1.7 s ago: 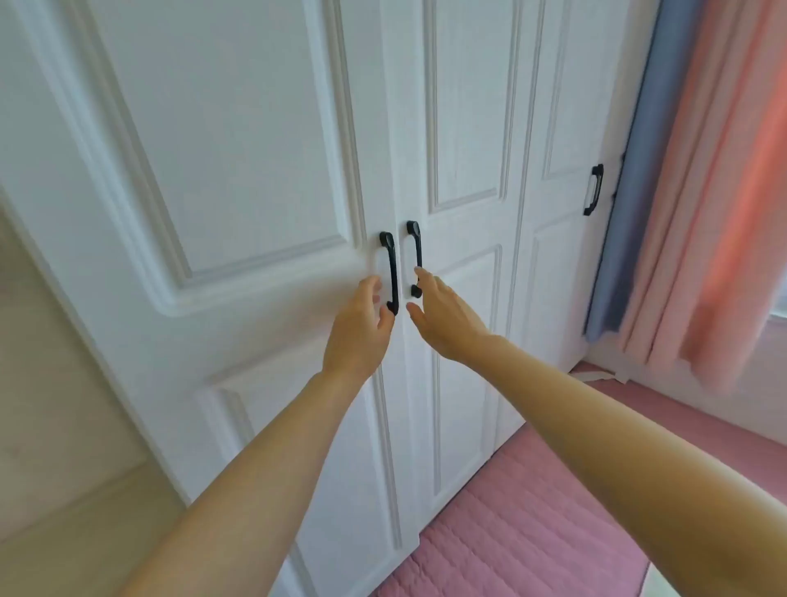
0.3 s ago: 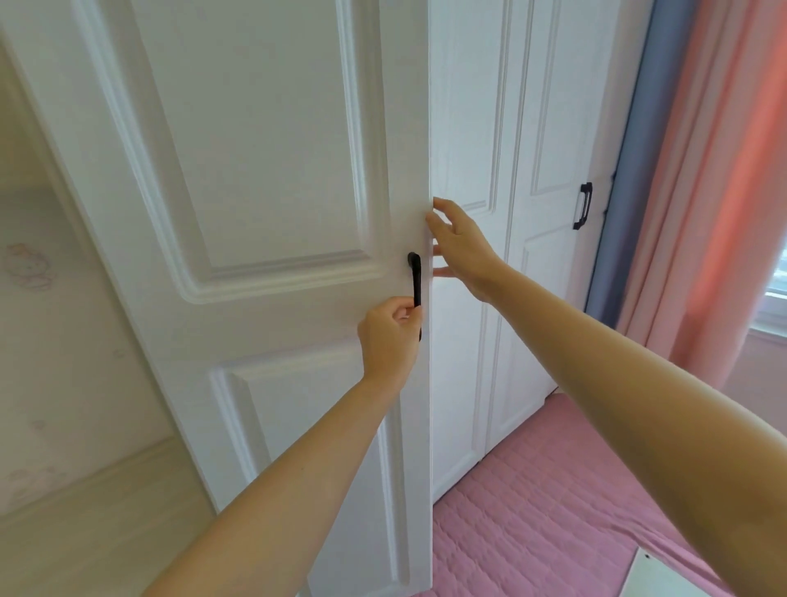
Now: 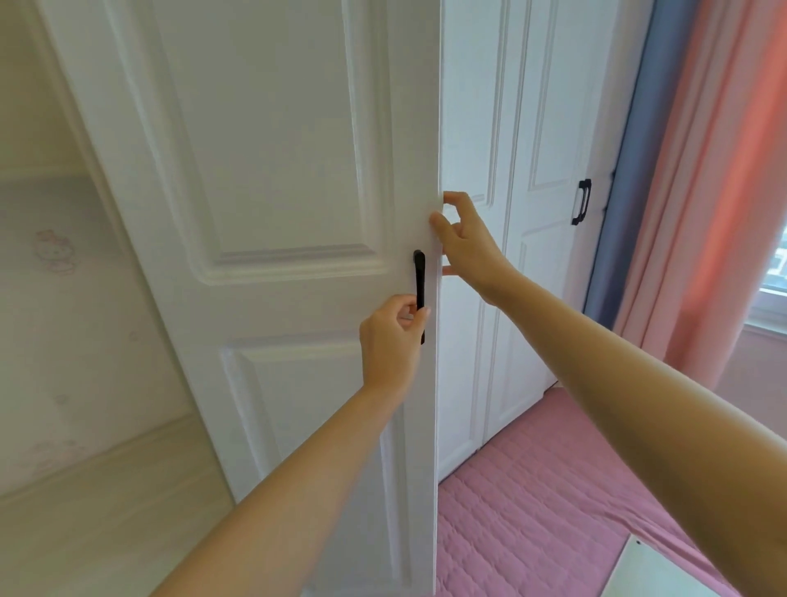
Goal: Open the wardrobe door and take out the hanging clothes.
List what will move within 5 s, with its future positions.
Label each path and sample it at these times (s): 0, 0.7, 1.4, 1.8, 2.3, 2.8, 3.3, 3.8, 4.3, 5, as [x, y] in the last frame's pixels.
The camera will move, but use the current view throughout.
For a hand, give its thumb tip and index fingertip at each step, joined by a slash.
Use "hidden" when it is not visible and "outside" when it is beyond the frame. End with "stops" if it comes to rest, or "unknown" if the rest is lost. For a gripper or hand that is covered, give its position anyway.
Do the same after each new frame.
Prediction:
white wardrobe door with black handle: [301, 308] [283, 346] [234, 377] [223, 379] [177, 386] outside stops
camouflage jacket on pink hanger: hidden hidden hidden outside outside outside outside outside outside [289, 294]
white shirt on blue hanger: hidden hidden hidden [302, 369] [302, 369] [302, 369] [302, 369] [302, 369] [302, 369] [327, 335]
left hand: [424, 306]/[421, 304] [372, 412]/[368, 403] outside/[109, 521] outside outside [307, 503]/[303, 420] [297, 337]/[278, 299] [266, 294]/[249, 277] [260, 270]/[259, 263] [273, 244]/[275, 233]
right hand: [432, 215]/[431, 202] [399, 287]/[411, 247] [97, 478]/[123, 331] outside [117, 515]/[113, 387] [357, 407]/[337, 348] [338, 326]/[332, 290] [287, 290]/[278, 265] [292, 286]/[295, 245] [296, 247]/[292, 242]

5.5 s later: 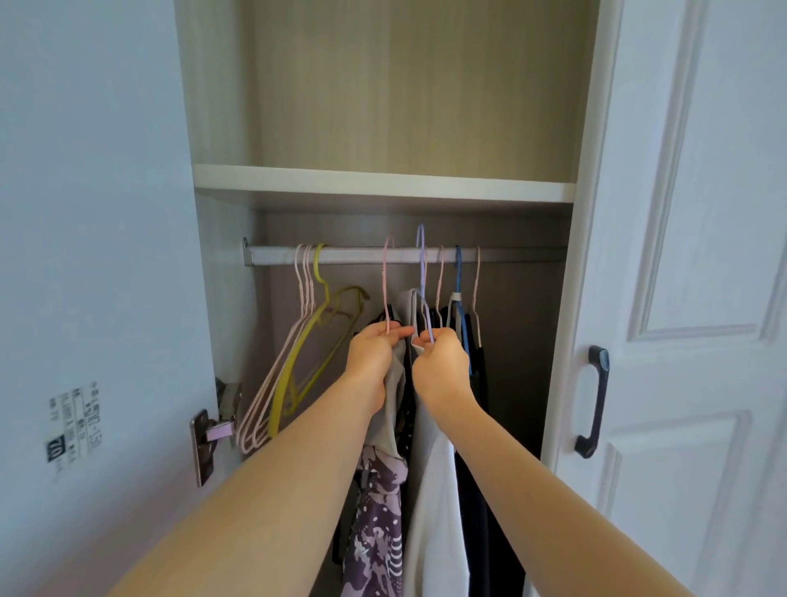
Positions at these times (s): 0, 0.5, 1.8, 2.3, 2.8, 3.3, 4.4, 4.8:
camouflage jacket on pink hanger: [379, 492] outside hidden hidden hidden hidden hidden hidden
white shirt on blue hanger: [435, 505] outside hidden hidden hidden hidden hidden hidden
left hand: [400, 337]/[409, 327] [440, 402]/[428, 398] unknown
right hand: [429, 353]/[421, 339] [457, 449]/[451, 423] unknown

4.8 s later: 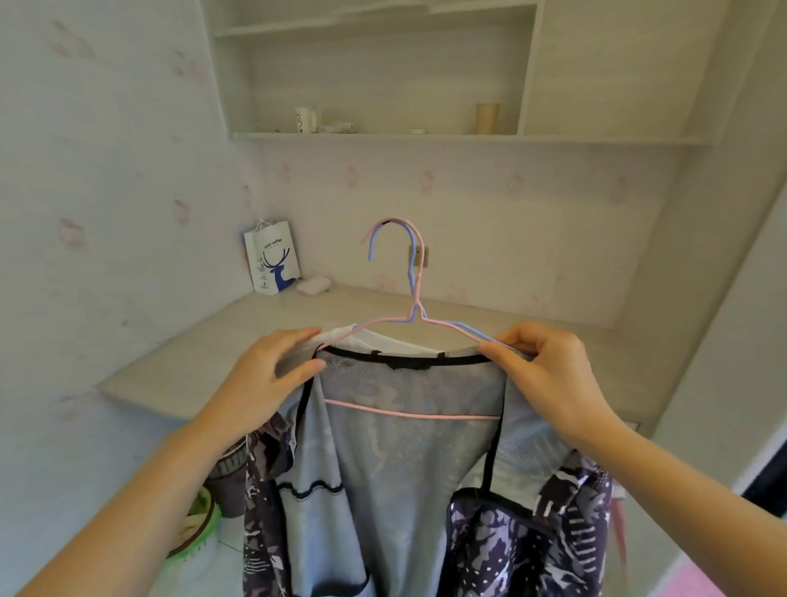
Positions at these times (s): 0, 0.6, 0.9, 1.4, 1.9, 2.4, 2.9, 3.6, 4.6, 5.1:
camouflage jacket on pink hanger: [412, 492] [352, 371] [319, 345] [279, 318] [259, 299] [270, 310] [280, 349] [279, 352] [277, 363] [277, 363]
white shirt on blue hanger: [375, 343] [337, 298] [291, 284] [251, 266] [239, 257] [243, 276] [249, 317] [247, 313] [334, 313] [334, 313]
left hand: [328, 362]/[325, 329] [280, 295]/[283, 287] [246, 278]/[250, 270] [211, 259]/[215, 252] [204, 250]/[206, 248] [222, 268]/[223, 267] [234, 309]/[234, 307] [232, 306]/[231, 309] [247, 321]/[241, 314] [266, 341]/[264, 342]
right hand: [482, 342]/[484, 348] [396, 281]/[407, 283] [378, 280]/[375, 269] [335, 259]/[327, 251] [301, 242]/[301, 243] [299, 254]/[299, 255] [297, 290]/[298, 292] [291, 291]/[296, 293] [290, 309]/[291, 302] [295, 335]/[301, 326]

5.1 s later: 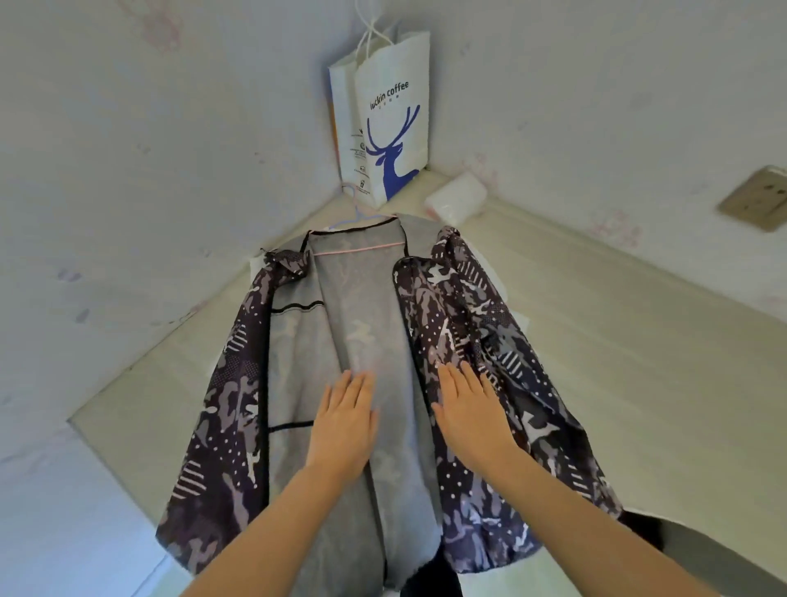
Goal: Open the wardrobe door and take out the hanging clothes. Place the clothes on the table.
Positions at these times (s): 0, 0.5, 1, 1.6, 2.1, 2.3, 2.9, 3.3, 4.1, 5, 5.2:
left hand: [373, 409]/[366, 386] [485, 546]/[495, 509] outside unknown
right hand: [435, 401]/[446, 363] [538, 582]/[570, 541] outside unknown

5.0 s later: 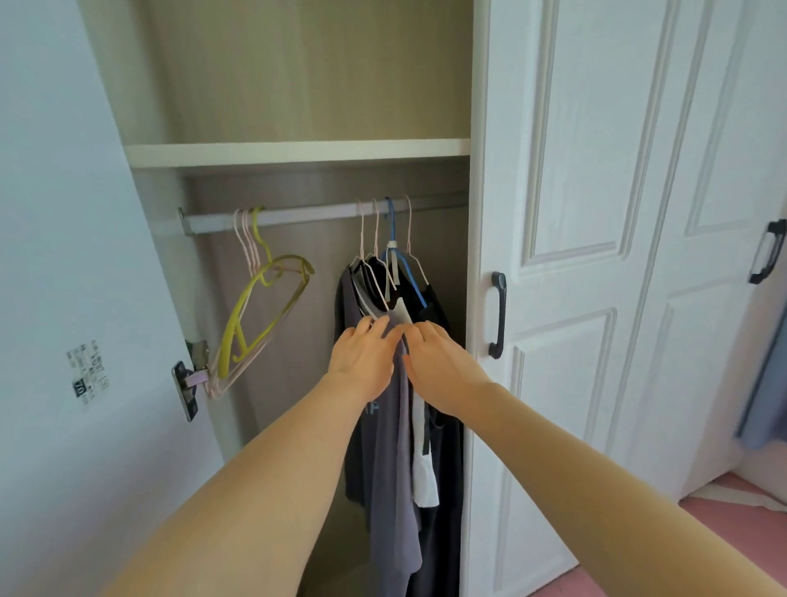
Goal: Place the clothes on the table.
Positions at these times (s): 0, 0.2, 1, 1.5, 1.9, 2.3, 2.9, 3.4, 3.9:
gray printed T-shirt on pink hanger: [387, 449] [387, 449] [350, 419] [323, 420] [326, 404] [355, 455] outside outside hidden
white shirt with black stripes on pink hanger: [423, 443] [423, 443] [386, 395] [357, 391] [360, 380] [382, 414] outside hidden hidden
left hand: [387, 350]/[400, 315] [389, 338]/[392, 314] [355, 299]/[345, 288] [348, 282]/[355, 281] [344, 259]/[349, 257] [344, 275]/[348, 273] [349, 421]/[363, 410] outside unknown
right hand: [414, 361]/[411, 341] [406, 344]/[406, 332] [376, 307]/[380, 291] [362, 304]/[353, 293] [366, 286]/[357, 272] [384, 299]/[370, 288] [437, 429]/[408, 413] outside unknown

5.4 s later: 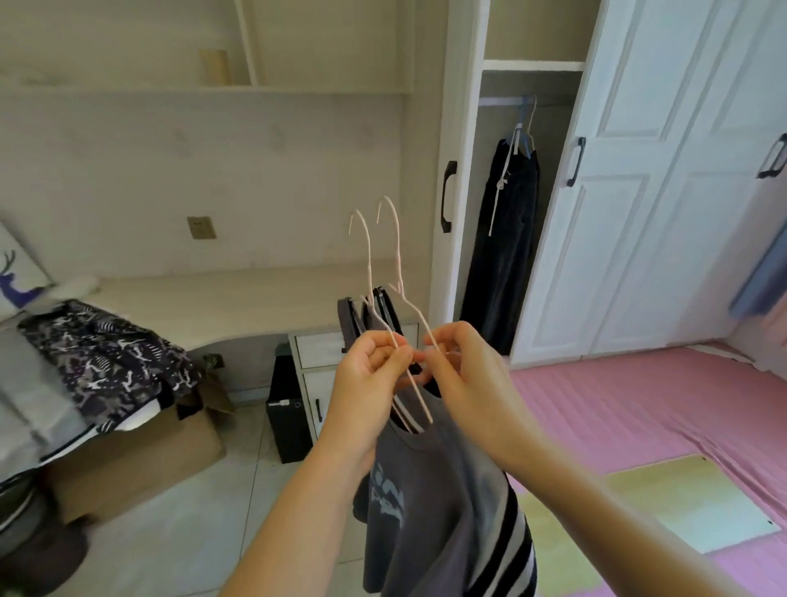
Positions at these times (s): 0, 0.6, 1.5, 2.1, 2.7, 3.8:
gray printed T-shirt on pink hanger: [424, 511] [293, 524] [26, 438] [31, 336] [27, 315] outside
white shirt with black stripes on pink hanger: [510, 548] [396, 509] [125, 418] [138, 289] outside outside
left hand: [408, 349]/[411, 344] [218, 348]/[255, 349] outside outside outside outside
right hand: [424, 344]/[423, 338] [265, 357]/[254, 354] [25, 341]/[41, 351] [28, 249]/[39, 259] [13, 239]/[23, 248] outside

